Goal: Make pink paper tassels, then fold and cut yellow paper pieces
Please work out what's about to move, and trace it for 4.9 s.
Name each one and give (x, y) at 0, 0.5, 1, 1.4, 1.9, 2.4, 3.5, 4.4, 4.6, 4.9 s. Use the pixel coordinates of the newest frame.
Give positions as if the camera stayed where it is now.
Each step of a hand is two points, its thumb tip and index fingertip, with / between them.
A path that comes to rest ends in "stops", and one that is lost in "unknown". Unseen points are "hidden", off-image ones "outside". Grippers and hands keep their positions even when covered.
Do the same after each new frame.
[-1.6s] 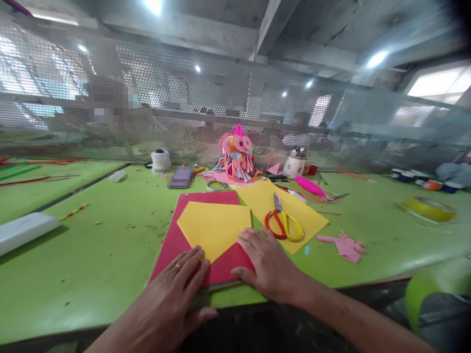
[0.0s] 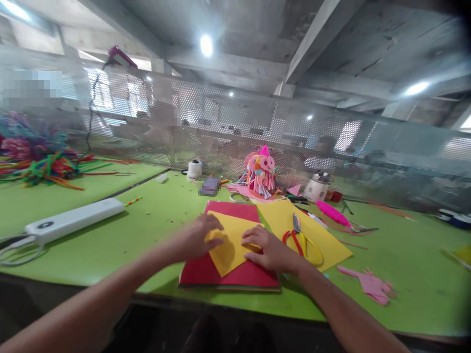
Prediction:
folded yellow paper: (232, 240) (229, 239) (232, 229) (237, 230) (237, 236) (230, 232) (229, 247) (229, 256) (225, 255) (224, 261)
left hand: (221, 237)/(223, 231) (219, 217)/(210, 214) (213, 207)/(210, 201) (220, 214)/(220, 206) (215, 233)/(211, 203) (206, 224)/(206, 200) (208, 234)/(209, 235) (208, 246)/(211, 244) (209, 246)/(207, 247) (209, 243)/(205, 247)
right hand: (245, 257)/(242, 248) (248, 254)/(240, 241) (256, 237)/(265, 213) (257, 234)/(260, 221) (257, 235)/(256, 227) (257, 236)/(263, 236) (258, 238)/(259, 245) (267, 250)/(258, 258) (249, 238)/(238, 241) (235, 252)/(227, 246)

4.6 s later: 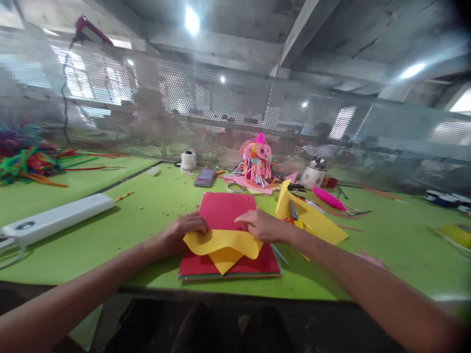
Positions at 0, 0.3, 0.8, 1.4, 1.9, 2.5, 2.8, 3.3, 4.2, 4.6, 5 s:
folded yellow paper: (224, 246) (224, 251) (221, 253) (217, 243) (214, 250) (225, 248) (235, 252) (235, 250) (237, 249) (228, 246) (229, 247)
left hand: (207, 238)/(206, 239) (208, 235)/(204, 239) (196, 266)/(204, 262) (229, 303)/(231, 269) (207, 278)/(213, 280) (236, 255)/(234, 237) (241, 267)/(233, 244) (242, 266)/(229, 252) (244, 253)/(239, 241) (231, 250)/(219, 236) (228, 240)/(224, 227)
right hand: (248, 228)/(237, 231) (235, 242)/(227, 237) (235, 244)/(225, 238) (227, 256)/(220, 242) (226, 257)/(219, 243) (229, 259)/(218, 242) (235, 267)/(235, 238) (244, 267)/(242, 236) (239, 241)/(230, 235) (238, 252)/(231, 238) (238, 252)/(232, 237)

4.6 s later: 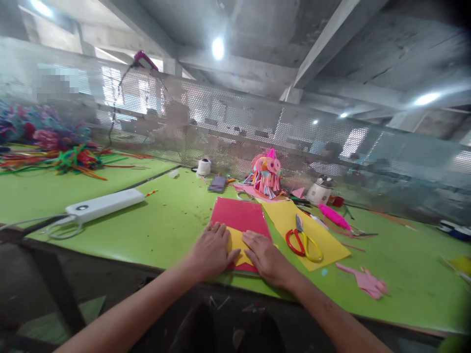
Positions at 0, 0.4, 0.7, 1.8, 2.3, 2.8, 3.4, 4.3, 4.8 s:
folded yellow paper: (236, 245) (238, 246) (238, 244) (244, 249) (255, 196) (251, 197) (252, 201) (250, 227) (253, 219)
left hand: (239, 248)/(228, 236) (238, 239)/(233, 228) (241, 249)/(233, 230) (231, 238)/(227, 233) (239, 189)/(238, 192) (233, 187)/(242, 190) (234, 204)/(236, 191) (246, 199)/(254, 199) (244, 217)/(240, 221)
right hand: (246, 251)/(240, 239) (245, 251)/(240, 238) (245, 251)/(240, 239) (265, 246)/(262, 233) (277, 205)/(276, 206) (273, 220)/(265, 216) (282, 212)/(276, 207) (254, 202)/(246, 195) (245, 206)/(243, 205)

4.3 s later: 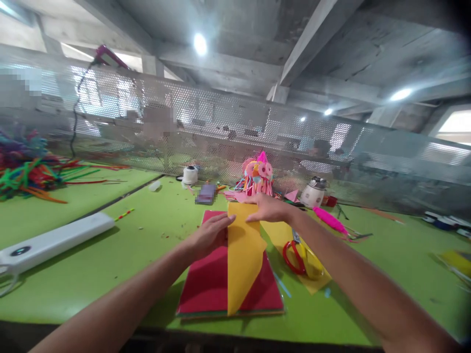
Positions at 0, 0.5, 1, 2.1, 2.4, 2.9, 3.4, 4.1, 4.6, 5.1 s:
folded yellow paper: (244, 253) (247, 239) (231, 264) (241, 244) (240, 244) (240, 246) (238, 245) (236, 244) (219, 252) (240, 243)
left hand: (238, 220)/(247, 217) (236, 238)/(232, 242) (222, 246)/(222, 248) (233, 251)/(238, 240) (229, 250)/(238, 241) (229, 252)/(239, 240) (218, 267)/(235, 245) (216, 268)/(232, 246) (202, 238)/(214, 228) (234, 251)/(241, 241)
right hand: (247, 222)/(238, 213) (237, 223)/(235, 222) (231, 246)/(232, 252) (243, 262)/(231, 262) (239, 265)/(226, 265) (240, 270)/(228, 270) (239, 269)/(229, 268) (239, 263)/(228, 262) (233, 252)/(234, 237) (276, 234)/(267, 232)

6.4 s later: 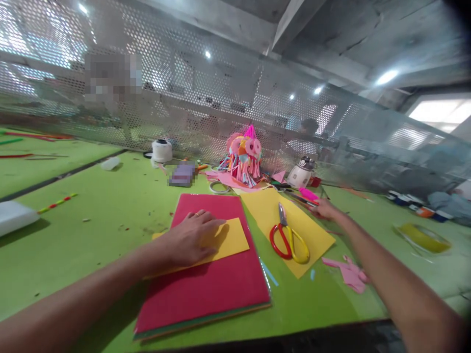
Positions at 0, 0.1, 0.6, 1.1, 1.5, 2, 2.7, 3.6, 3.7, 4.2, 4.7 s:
folded yellow paper: (217, 241) (219, 240) (227, 252) (230, 253) (226, 251) (224, 244) stops
red utility knife: (309, 204) (317, 199) (261, 224) (258, 236) (271, 243) (284, 248) (283, 251) (284, 255) (282, 255) (279, 257) (280, 246)
left hand: (214, 248)/(225, 226) (214, 247)/(226, 222) (220, 252)/(222, 260) (221, 261)/(228, 263) (221, 251)/(230, 249) (218, 235)/(232, 220) (222, 241)/(235, 243) (220, 243)/(234, 244) (221, 243)/(234, 244) (222, 242)/(233, 244) (226, 235)/(235, 236)
right hand: (306, 207)/(309, 205) (312, 202)/(317, 206) (274, 224)/(271, 228) (269, 233)/(264, 233) (284, 238)/(275, 239) (289, 245)/(280, 247) (284, 262)/(277, 248) (284, 264)/(278, 252) (284, 264)/(277, 254) (279, 267)/(272, 255) (279, 253)/(273, 245)

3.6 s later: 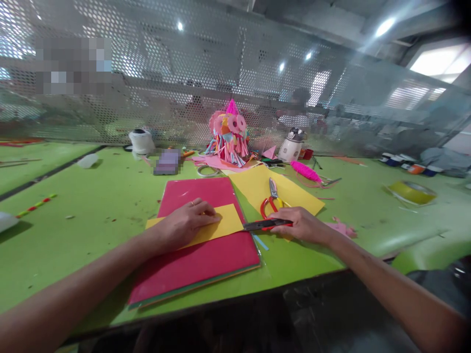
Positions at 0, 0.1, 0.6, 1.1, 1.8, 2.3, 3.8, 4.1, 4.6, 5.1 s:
left hand: (207, 222)/(222, 221) (208, 222)/(222, 221) (208, 221)/(221, 221) (212, 214)/(223, 214) (193, 225)/(209, 224) (194, 224)/(209, 224) (194, 226)/(210, 223) (197, 230)/(212, 227) stops
right hand: (271, 231)/(266, 223) (271, 232)/(265, 224) (265, 235)/(260, 226) (266, 223)/(261, 217) (268, 227)/(263, 220) (271, 228)/(266, 221) (271, 228)/(271, 216) (273, 224)/(271, 209) (271, 230)/(271, 223) (272, 232)/(270, 227)

